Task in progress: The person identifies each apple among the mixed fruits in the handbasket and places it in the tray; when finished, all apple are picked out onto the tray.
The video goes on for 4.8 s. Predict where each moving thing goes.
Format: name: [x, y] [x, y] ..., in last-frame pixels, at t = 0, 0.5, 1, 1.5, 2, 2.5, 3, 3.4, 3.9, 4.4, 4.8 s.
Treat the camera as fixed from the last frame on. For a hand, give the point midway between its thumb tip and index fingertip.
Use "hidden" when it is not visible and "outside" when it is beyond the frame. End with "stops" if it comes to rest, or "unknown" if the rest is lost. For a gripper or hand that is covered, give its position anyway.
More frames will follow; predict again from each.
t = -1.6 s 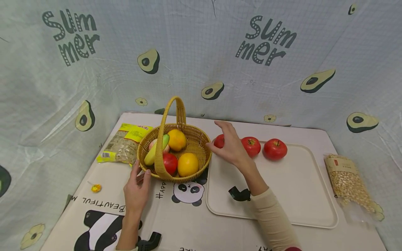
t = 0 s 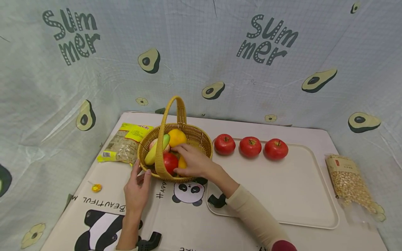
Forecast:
red apple: [169, 164] [169, 164] [169, 164] [168, 164] [169, 161] [174, 156] [179, 151] [187, 152] [200, 154] [214, 153] [225, 149]
right hand: [170, 160] [165, 162] [163, 163] [163, 165] [165, 160] [171, 155] [177, 151] [184, 152] [197, 155] [207, 155] [219, 150]

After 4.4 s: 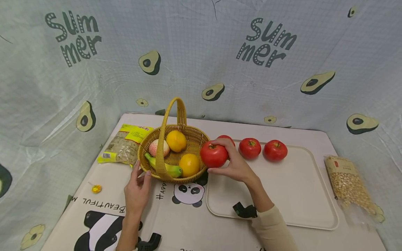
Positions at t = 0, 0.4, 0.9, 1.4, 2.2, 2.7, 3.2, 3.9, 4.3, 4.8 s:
red apple: [214, 154] [225, 150] [241, 145] [258, 143] [286, 139] [306, 142] [308, 149] [301, 155] stops
right hand: [208, 156] [219, 151] [235, 145] [254, 139] [282, 136] [302, 137] [306, 144] [300, 152] [300, 153] [304, 152]

